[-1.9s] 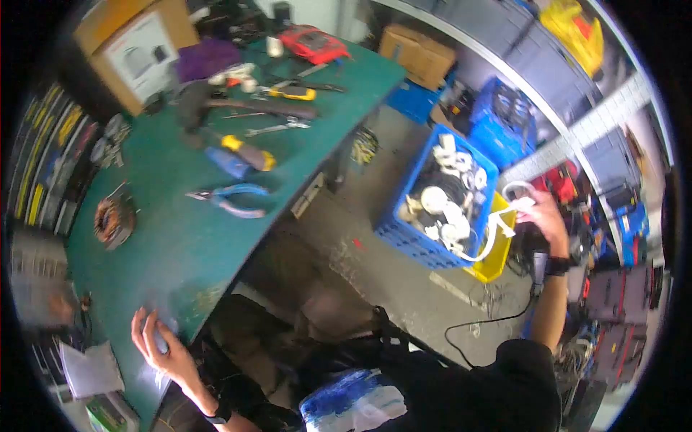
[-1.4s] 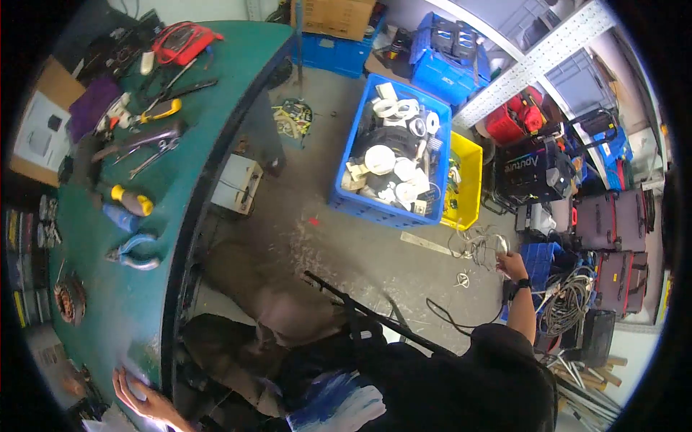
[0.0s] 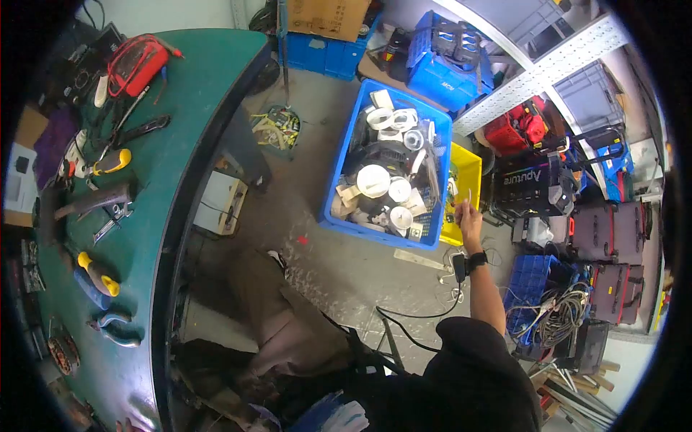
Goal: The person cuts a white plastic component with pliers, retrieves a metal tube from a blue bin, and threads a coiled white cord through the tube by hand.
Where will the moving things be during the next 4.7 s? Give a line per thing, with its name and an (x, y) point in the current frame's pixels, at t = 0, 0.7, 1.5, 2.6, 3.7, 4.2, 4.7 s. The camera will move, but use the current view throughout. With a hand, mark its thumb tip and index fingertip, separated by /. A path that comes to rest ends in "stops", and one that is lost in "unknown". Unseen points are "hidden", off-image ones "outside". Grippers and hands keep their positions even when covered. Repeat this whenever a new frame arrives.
metal tube with white corrugated hoses and cord: (431, 173) (431, 173) (432, 188) (464, 177) (502, 125) (468, 167) (409, 198)
clear plastic wrap: (427, 160) (427, 160) (427, 160) (455, 134) (439, 58) (392, 141) (357, 199)
left hand: (128, 425)/(123, 421) (134, 431)/(129, 423) (133, 427)/(125, 420) (134, 431)/(126, 425) (276, 305)/(261, 256) (401, 201)/(320, 97) (371, 201)/(342, 168)
right hand: (464, 201)/(455, 210) (486, 200)/(471, 207) (429, 223)/(439, 217) (450, 224)/(456, 224) (506, 230)/(516, 228) (498, 258)/(517, 251) (448, 271)/(465, 258)

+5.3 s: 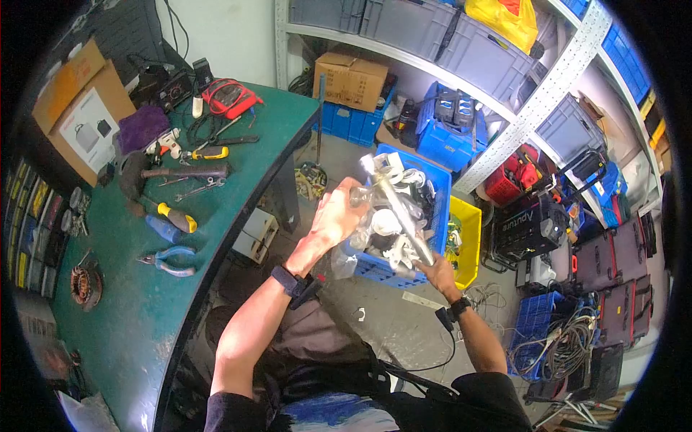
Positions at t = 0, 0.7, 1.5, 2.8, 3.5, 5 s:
metal tube with white corrugated hoses and cord: (398, 211) (424, 158) (381, 160) (397, 179) (377, 200) (371, 202)
clear plastic wrap: (355, 221) (350, 175) (339, 193) (372, 233) (406, 201) (380, 269)
left hand: (369, 205)/(355, 186) (326, 185)/(313, 169) (323, 207)/(312, 196) (343, 203)/(369, 175) (379, 215)/(370, 205) (364, 232)/(367, 228)
right hand: (414, 263)/(427, 256) (429, 244)/(431, 247) (403, 274)/(400, 275) (418, 266)/(420, 259) (421, 255)/(436, 247) (399, 278)/(406, 267)

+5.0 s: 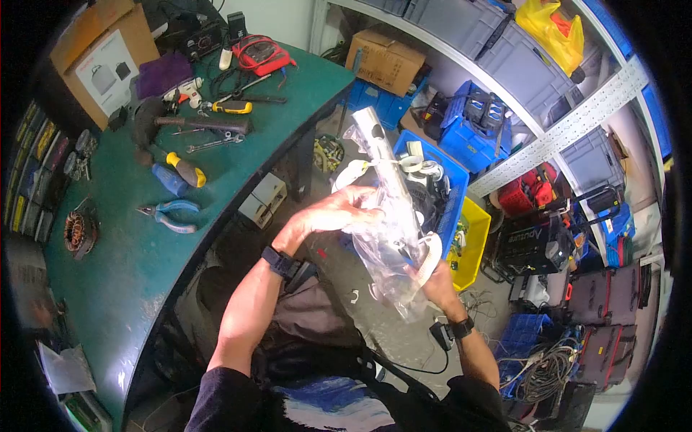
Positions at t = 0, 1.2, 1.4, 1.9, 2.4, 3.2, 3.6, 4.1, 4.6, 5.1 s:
metal tube with white corrugated hoses and cord: (391, 186) (444, 32) outside (489, 70) (444, 194) (399, 206) (394, 209) (401, 209) (392, 214) (386, 208)
clear plastic wrap: (389, 257) (263, 226) (244, 242) (337, 246) (369, 238) (413, 220) (412, 232) (415, 248) (492, 283) (460, 339)
left hand: (382, 216)/(385, 213) (268, 251)/(238, 226) (233, 256)/(221, 247) (330, 241)/(304, 218) (373, 226)/(378, 224) (394, 203)/(410, 205) (400, 208)/(406, 211) (410, 223)/(419, 224) (397, 229)/(409, 212) (394, 226)/(401, 205)
right hand: (405, 269)/(414, 260) (437, 144)/(444, 138) (407, 104)/(412, 100) (471, 180)/(477, 175) (437, 254)/(447, 248) (405, 276)/(417, 256) (401, 272)/(430, 244) (399, 266)/(423, 238) (497, 277)/(493, 274) (465, 335)/(463, 334)

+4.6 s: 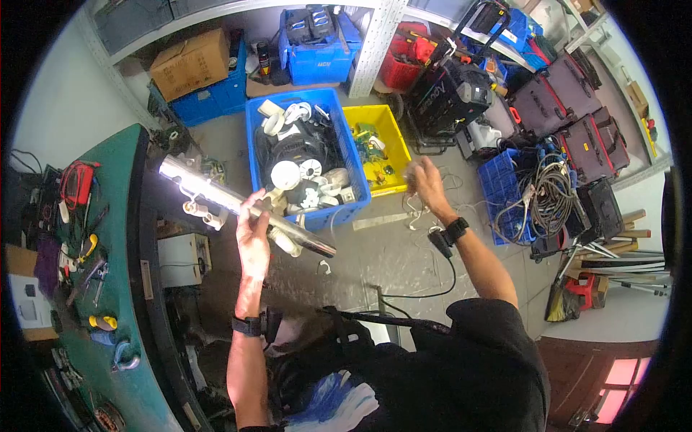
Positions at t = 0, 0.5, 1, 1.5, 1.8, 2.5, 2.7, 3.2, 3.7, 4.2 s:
metal tube with white corrugated hoses and cord: (249, 208) (237, 211) (229, 209) (225, 195) (212, 174) (193, 138) (115, 159) hidden outside outside
clear plastic wrap: (415, 175) (440, 235) (466, 209) hidden hidden hidden hidden hidden hidden hidden
left hand: (266, 215)/(262, 192) (259, 218)/(247, 196) (260, 221)/(239, 215) (258, 215)/(232, 213) (261, 232)/(238, 223) (217, 235)/(217, 207) (151, 261)/(154, 221) outside/(96, 425) outside outside
right hand: (415, 166)/(410, 166) (440, 230)/(439, 229) (462, 211)/(472, 206) (300, 251)/(298, 225) (281, 239)/(290, 223) (269, 219)/(270, 199) (211, 227)/(210, 196) (126, 403)/(106, 379) outside outside

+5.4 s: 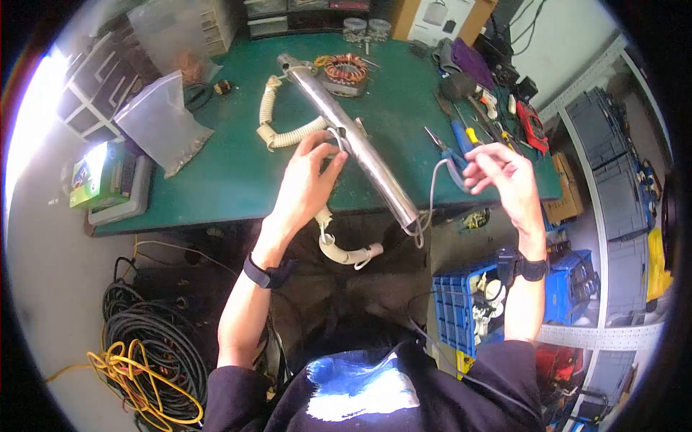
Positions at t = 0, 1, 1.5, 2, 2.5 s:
metal tube with white corrugated hoses and cord: (351, 140) (342, 129) (333, 125) (338, 130) (332, 134)
blue-handled pliers: (451, 160) (452, 159) (483, 149) (413, 126) (376, 136)
left hand: (344, 162)/(338, 156) (319, 172)/(321, 151) (327, 170)/(325, 153) (342, 151)/(327, 149) (332, 152)/(322, 149)
right hand: (477, 160)/(467, 157) (453, 177)/(466, 157) (485, 157)/(487, 162) (413, 129)/(408, 141) (375, 135)/(379, 150)

